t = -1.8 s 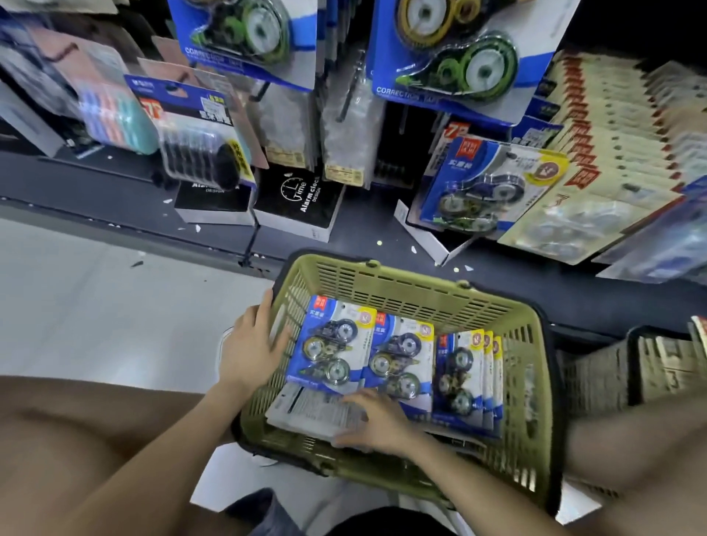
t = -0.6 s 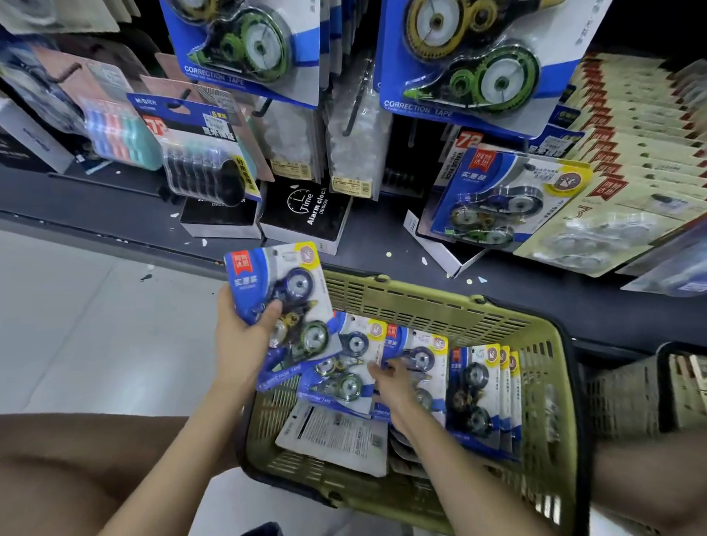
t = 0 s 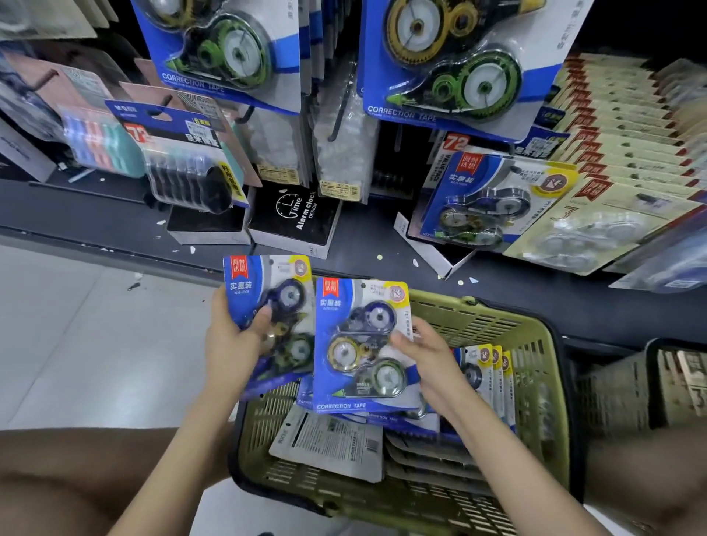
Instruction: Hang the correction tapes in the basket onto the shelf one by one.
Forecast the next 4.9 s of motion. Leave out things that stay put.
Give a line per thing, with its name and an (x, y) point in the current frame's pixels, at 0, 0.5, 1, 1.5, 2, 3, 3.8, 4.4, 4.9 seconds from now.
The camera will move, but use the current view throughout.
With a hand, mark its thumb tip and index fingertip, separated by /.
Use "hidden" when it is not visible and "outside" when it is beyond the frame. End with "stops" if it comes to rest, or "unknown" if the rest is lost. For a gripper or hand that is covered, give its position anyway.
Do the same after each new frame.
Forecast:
blue correction tape pack: (271, 324) (328, 354) (336, 344) (379, 256) hidden hidden hidden outside outside
blue correction tape pack: (365, 346) (322, 359) (329, 347) (389, 270) hidden hidden hidden hidden hidden
blue correction tape pack: hidden (407, 380) (403, 373) (532, 268) outside (705, 1) outside hidden hidden
left hand: (265, 308)/(252, 290) (332, 344)/(300, 321) (345, 339)/(308, 306) (385, 266)/(357, 192) unknown
right hand: (386, 334)/(387, 320) (415, 357)/(441, 359) (406, 353)/(428, 352) (558, 266)/(571, 238) outside outside unknown

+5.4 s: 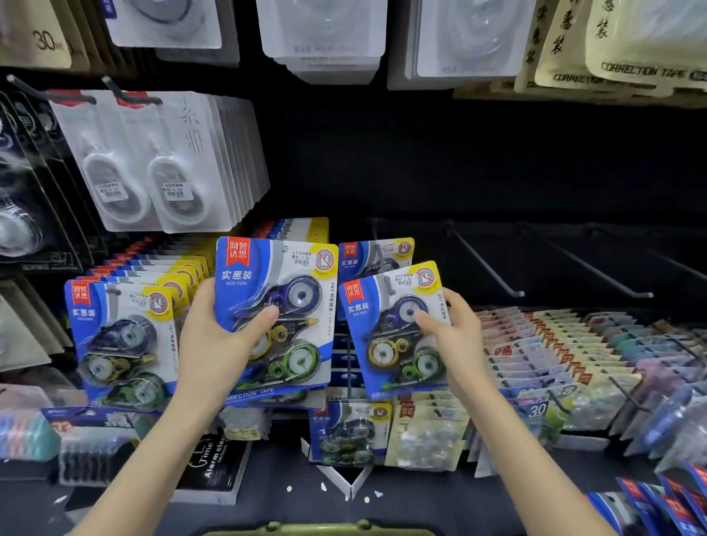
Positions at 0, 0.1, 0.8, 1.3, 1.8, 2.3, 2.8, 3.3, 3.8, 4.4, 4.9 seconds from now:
blue correction tape pack: (276, 318) (277, 318) (289, 321) (398, 338) (413, 339) (422, 363) (390, 318) (376, 281) stops
blue correction tape pack: (400, 329) (391, 312) (380, 262) (380, 262) (380, 262) (380, 262) (380, 262) hidden hidden hidden hidden
left hand: (276, 304)/(251, 279) (277, 305)/(252, 280) (287, 314)/(267, 278) (312, 308)/(301, 280) (311, 315)/(300, 279) (310, 318)/(302, 279) (309, 318)/(302, 279) (309, 321)/(304, 282) (245, 455)/(244, 437) outside outside
right hand: (413, 312)/(421, 289) (407, 304)/(412, 286) (423, 268)/(427, 263) (420, 299)/(435, 259) (422, 313)/(452, 259) (427, 312)/(444, 265) (411, 295)/(428, 260) (396, 266)/(412, 250) (417, 442)/(412, 446) outside outside

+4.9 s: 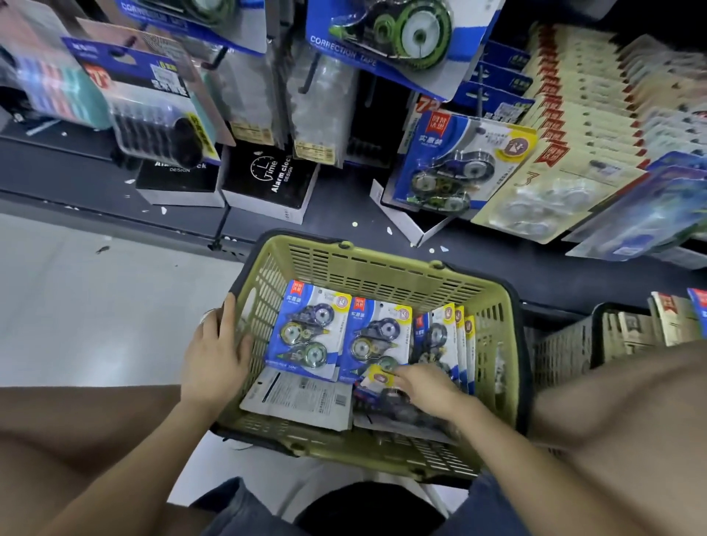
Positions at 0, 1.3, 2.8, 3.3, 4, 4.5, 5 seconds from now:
blue correction tape pack: hidden hidden (377, 25) outside outside outside outside
blue correction tape pack: (400, 398) (281, 308) hidden hidden hidden hidden hidden
blue correction tape pack: hidden hidden (681, 84) outside outside outside hidden
left hand: (247, 338)/(227, 300) (277, 298)/(255, 286) (380, 82)/outside unknown
right hand: (396, 378)/(400, 387) (347, 290)/(330, 297) (668, 95)/outside outside outside outside outside

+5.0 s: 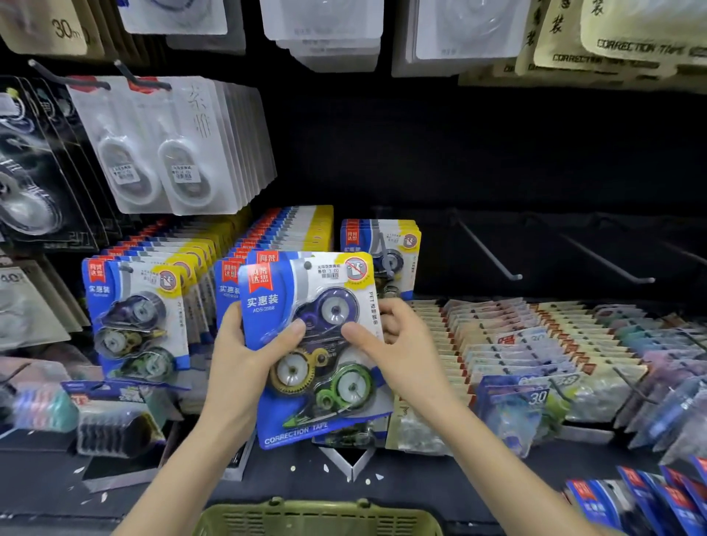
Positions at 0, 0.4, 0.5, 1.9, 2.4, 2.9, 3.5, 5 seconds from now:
blue correction tape pack: (280, 328) (299, 344) (289, 343) (273, 318) (314, 332) (393, 335) (389, 304) (371, 294)
blue correction tape pack: (315, 348) (331, 366) (340, 352) (377, 268) (378, 239) (378, 239) (378, 239) hidden
left hand: (308, 329)/(283, 303) (273, 313)/(274, 319) (265, 312)/(273, 319) (241, 286)/(249, 286) (276, 305)/(289, 303) (298, 303)/(286, 266) (300, 313)/(294, 273) outside
right hand: (339, 326)/(355, 309) (363, 343)/(372, 328) (382, 342)/(384, 325) (395, 267)/(402, 261) (376, 305)/(384, 284) (417, 299)/(424, 274) (413, 276)/(418, 251) outside

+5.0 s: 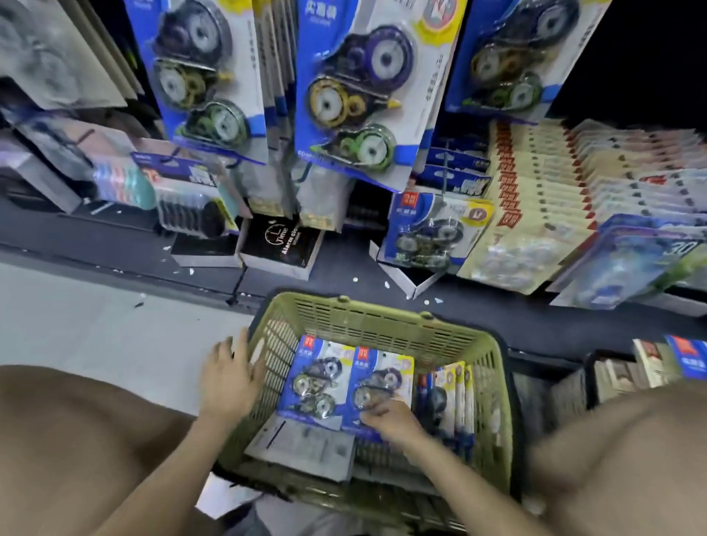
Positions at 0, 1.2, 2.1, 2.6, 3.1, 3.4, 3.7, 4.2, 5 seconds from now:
blue correction tape pack: hidden (313, 392) (314, 356) (285, 361) (294, 364) (279, 347) (286, 292) (343, 5) outside
blue correction tape pack: (302, 446) (308, 422) (314, 338) (290, 346) (297, 350) (282, 333) (296, 285) outside outside
blue correction tape pack: (395, 475) (395, 475) (395, 475) (388, 474) (383, 455) (378, 386) (425, 297) (651, 51) outside
left hand: (262, 358)/(244, 344) (260, 375)/(239, 344) (305, 352)/(297, 338) (284, 352)/(270, 341) (292, 358)/(276, 345) (282, 344)/(263, 334) (289, 306)/(261, 276) (329, 33)/outside outside
right hand: (356, 414)/(366, 425) (336, 399)/(351, 404) (358, 376)/(351, 373) (378, 476)/(378, 468) (397, 444)/(391, 444) (407, 370)/(400, 377) (458, 265)/(447, 278) (693, 48)/(636, 100) (583, 32)/(553, 61)

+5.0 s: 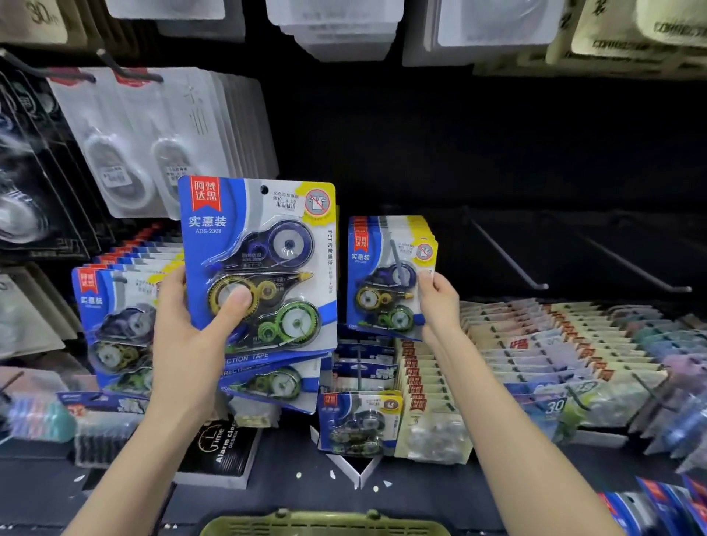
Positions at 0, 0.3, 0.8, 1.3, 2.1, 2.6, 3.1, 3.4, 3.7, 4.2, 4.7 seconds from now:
blue correction tape pack: (262, 276) (261, 276) (272, 304) (301, 337) (270, 332) (276, 323) (285, 317) (287, 316) (296, 336) (410, 355) (416, 342)
blue correction tape pack: (261, 265) (260, 265) (273, 296) (366, 357) (424, 355) (408, 342) (388, 274) (387, 268) (396, 260) stops
blue correction tape pack: (390, 285) (391, 276) (402, 276) (402, 276) (402, 276) (402, 276) hidden hidden hidden hidden hidden
left hand: (248, 290)/(218, 252) (247, 290)/(216, 251) (256, 314)/(238, 272) (347, 361)/(302, 310) (251, 316)/(224, 301) (258, 309)/(232, 290) (265, 305)/(243, 287) (266, 306)/(246, 287) (272, 330)/(250, 303) (308, 320)/(288, 278) (308, 331)/(295, 284)
right hand: (422, 273)/(410, 288) (420, 261)/(409, 268) (446, 264)/(438, 268) (373, 344)/(401, 297) (427, 337)/(443, 296) (417, 324)/(452, 267) (400, 268)/(430, 232) (396, 268)/(432, 233) (425, 294)/(444, 269) (435, 329)/(446, 281) (430, 318)/(435, 284)

